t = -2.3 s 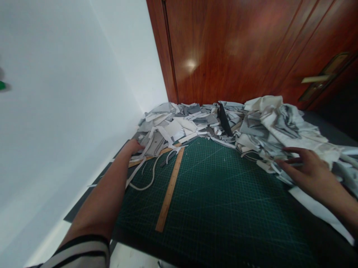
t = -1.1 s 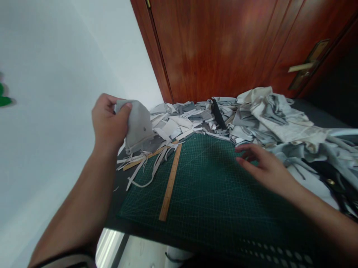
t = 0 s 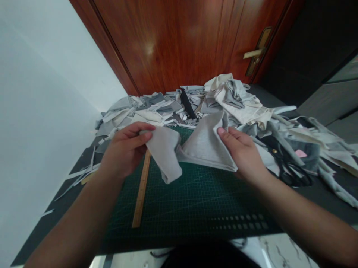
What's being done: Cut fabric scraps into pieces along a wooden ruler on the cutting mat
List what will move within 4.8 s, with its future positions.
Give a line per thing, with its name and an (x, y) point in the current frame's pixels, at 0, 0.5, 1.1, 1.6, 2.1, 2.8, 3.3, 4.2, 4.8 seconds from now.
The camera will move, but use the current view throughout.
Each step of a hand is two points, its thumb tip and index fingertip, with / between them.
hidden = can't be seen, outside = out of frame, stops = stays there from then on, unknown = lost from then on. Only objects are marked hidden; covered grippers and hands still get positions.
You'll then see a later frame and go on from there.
light gray rectangular fabric piece: (165, 151) (112, 148) (129, 170) (178, 191) (185, 161) (186, 156) (184, 174) (188, 169) (166, 194)
gray folded fabric piece: (208, 143) (251, 134) (239, 164) stops
left hand: (156, 135)/(154, 130) (107, 138)/(103, 120) (129, 146)/(120, 141) (165, 164)/(161, 160) (116, 129)/(117, 137) (140, 155)/(139, 140) (141, 188)/(145, 186) (149, 177)/(149, 169) (153, 190)/(152, 175)
right hand: (217, 129)/(211, 138) (266, 122)/(254, 128) (240, 149)/(236, 138) (168, 168)/(169, 166) unknown

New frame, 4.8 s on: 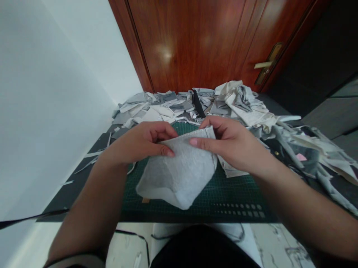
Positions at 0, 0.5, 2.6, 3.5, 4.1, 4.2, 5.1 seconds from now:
light gray rectangular fabric piece: (179, 170) (189, 171) (194, 176) stops
gray folded fabric piece: (232, 169) hidden hidden (200, 130) (200, 123) (198, 126) (198, 126)
wooden ruler: (145, 200) (145, 200) (145, 200) (156, 159) (177, 182) (187, 182) (208, 180)
left hand: (176, 156)/(174, 147) (138, 157)/(137, 152) (153, 154)/(148, 152) (155, 160)/(151, 159) (169, 154)/(168, 149) (180, 156)/(179, 150) (199, 168)/(206, 158)
right hand: (188, 143)/(198, 140) (231, 153)/(237, 151) unknown

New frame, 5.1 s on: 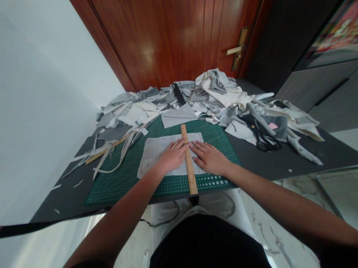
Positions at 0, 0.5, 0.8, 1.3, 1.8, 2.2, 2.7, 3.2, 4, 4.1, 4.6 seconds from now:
long gray fabric strip: (299, 147) (299, 147) (299, 147) (299, 147) (299, 147) (299, 147) (299, 147) (299, 147) (284, 141) (288, 144) (288, 140)
left hand: (183, 152)/(189, 143) (189, 156)/(190, 144) stops
right hand: (194, 159)/(190, 146) (194, 159)/(190, 147) (235, 146)/(233, 133) (296, 153)/(296, 146) (279, 146)/(294, 133) (261, 152)/(262, 141) (230, 149)/(231, 138) (317, 139)/(328, 139) (287, 130)/(284, 124) (287, 126)/(293, 115) (242, 131)/(240, 125)

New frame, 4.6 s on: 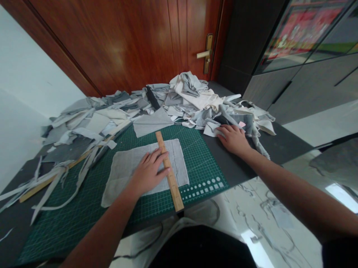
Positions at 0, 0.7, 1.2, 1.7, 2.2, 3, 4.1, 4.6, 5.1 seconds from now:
pink tailor's chalk: (242, 124) (242, 124) (242, 124) (242, 124) (242, 124) hidden (267, 128) (176, 163) (176, 151)
right hand: (218, 135)/(216, 129) (185, 129)/(185, 122) (186, 134)/(185, 135) (202, 151)/(202, 140) (233, 139)/(243, 128) (232, 131)/(237, 131) (263, 124)/(264, 118) (171, 166)/(179, 158) (173, 151)/(173, 147)

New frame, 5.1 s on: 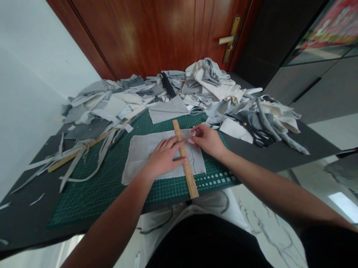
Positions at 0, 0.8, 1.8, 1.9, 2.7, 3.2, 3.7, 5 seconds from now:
pink tailor's chalk: (192, 138) (190, 146) (189, 149) (189, 150) (188, 146) (185, 138) (183, 130) (186, 137)
left hand: (185, 159)/(184, 142) (186, 161)/(186, 144) (188, 164)/(184, 140) stops
right hand: (190, 138)/(190, 135) (190, 150)/(186, 147) (190, 153)/(185, 149) (190, 153)/(185, 149) (188, 150)/(184, 147) (185, 141)/(181, 138) (184, 133)/(180, 128) (186, 140)/(183, 137)

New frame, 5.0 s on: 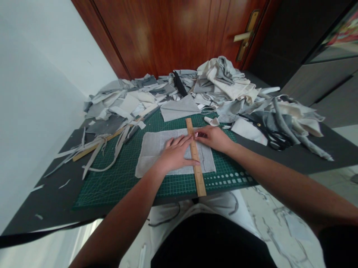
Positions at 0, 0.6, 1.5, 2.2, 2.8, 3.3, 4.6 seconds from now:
pink tailor's chalk: (196, 135) (198, 143) (202, 160) (206, 177) (202, 162) (204, 168) (202, 164)
right hand: (196, 138)/(193, 135) (198, 146)/(193, 143) (202, 165)/(198, 164) (206, 183)/(201, 181) (202, 167)/(198, 164) (203, 173)/(198, 168) (202, 170)/(198, 167)

